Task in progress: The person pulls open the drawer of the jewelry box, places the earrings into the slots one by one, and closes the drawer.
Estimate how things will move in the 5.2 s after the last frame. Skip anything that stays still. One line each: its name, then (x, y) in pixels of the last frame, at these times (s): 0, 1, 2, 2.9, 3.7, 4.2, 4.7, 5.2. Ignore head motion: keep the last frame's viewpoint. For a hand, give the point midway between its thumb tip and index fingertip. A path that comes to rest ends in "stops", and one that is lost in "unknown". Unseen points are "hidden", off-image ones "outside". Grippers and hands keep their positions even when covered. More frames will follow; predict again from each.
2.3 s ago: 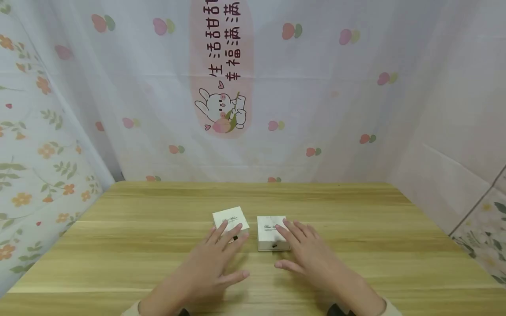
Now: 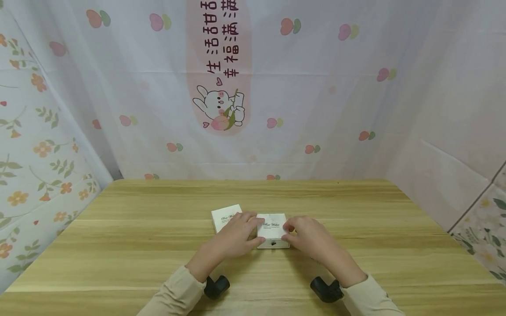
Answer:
white jewelry box sleeve: (273, 229) (272, 230) (270, 236) (267, 241) (263, 244) (260, 246) (256, 246) (253, 247)
left hand: (267, 231) (265, 233) (263, 240) (260, 246) (255, 250) (251, 253) (246, 254) (243, 251)
right hand: (286, 236) (285, 238) (284, 246) (283, 252) (280, 254) (275, 260) (260, 266) (259, 264)

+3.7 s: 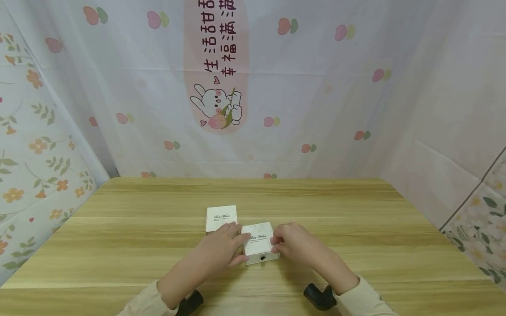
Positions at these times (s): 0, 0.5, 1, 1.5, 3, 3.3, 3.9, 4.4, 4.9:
white jewelry box sleeve: (259, 241) (256, 243) (252, 243) (249, 244) (238, 254) (233, 254) (224, 258) (220, 259) (217, 261)
white jewelry box with pull tab: (221, 220) (218, 221) (217, 222) (216, 222) (211, 222) (206, 222) stops
left hand: (251, 247) (247, 250) (243, 251) (240, 248) (245, 252) (240, 255) (228, 260) (224, 263) (222, 265)
right hand: (276, 251) (270, 257) (256, 262) (256, 261) (247, 256) (245, 255) (238, 257) (233, 258) (230, 260)

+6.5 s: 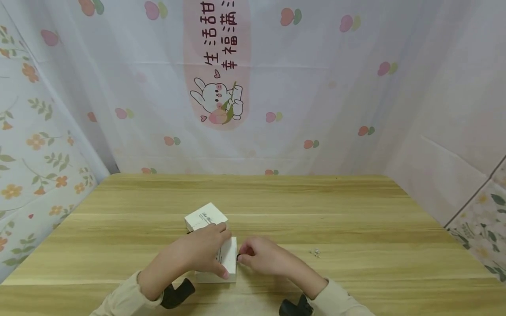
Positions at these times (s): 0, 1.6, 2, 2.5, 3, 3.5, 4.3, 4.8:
right hand: (241, 261) (252, 262) (256, 261) (255, 250) (242, 261) (240, 261) (246, 260) (249, 260)

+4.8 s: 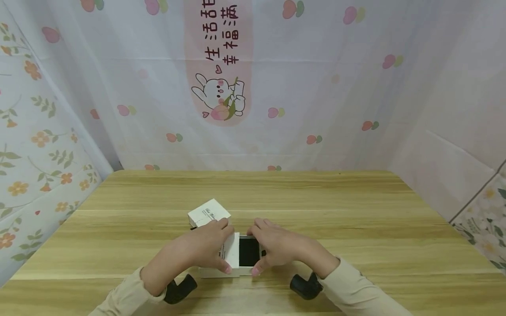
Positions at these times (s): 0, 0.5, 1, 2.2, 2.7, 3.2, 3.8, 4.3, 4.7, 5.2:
white drawer with black foam: (250, 254) (251, 254) (255, 254) (259, 254) (264, 254) stops
left hand: (233, 256) (232, 257) (233, 257) (233, 256) (234, 256) (235, 253) (255, 252) stops
right hand: (251, 256) (254, 256) (261, 256) (268, 255) (272, 255) (274, 254) (274, 255) (274, 256) (276, 256) (293, 235)

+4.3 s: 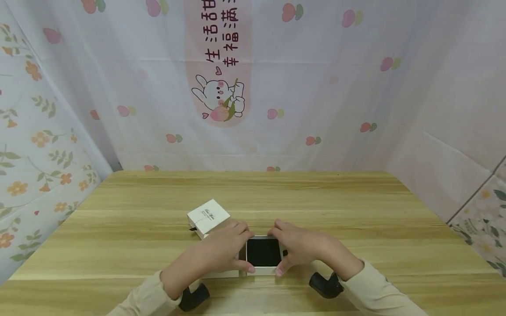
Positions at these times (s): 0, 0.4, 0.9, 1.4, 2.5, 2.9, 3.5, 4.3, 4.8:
small silver star earring: hidden hidden hidden (314, 248) (312, 248) (312, 248) (312, 242) (289, 237) (268, 245)
right hand: (273, 257) (275, 256) (292, 235) (318, 242) (313, 249) (314, 249) (315, 243) (292, 238) (270, 246)

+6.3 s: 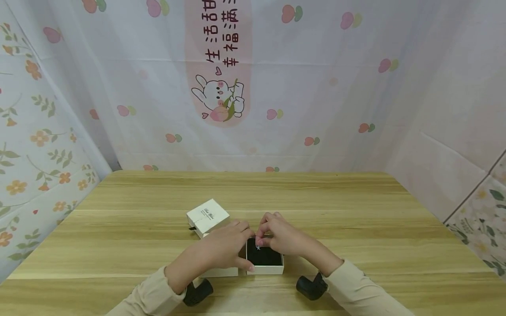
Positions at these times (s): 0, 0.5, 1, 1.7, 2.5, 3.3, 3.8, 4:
right hand: (261, 247) (259, 246) (262, 244) (262, 245) (266, 249) (270, 238) (294, 231) (306, 234)

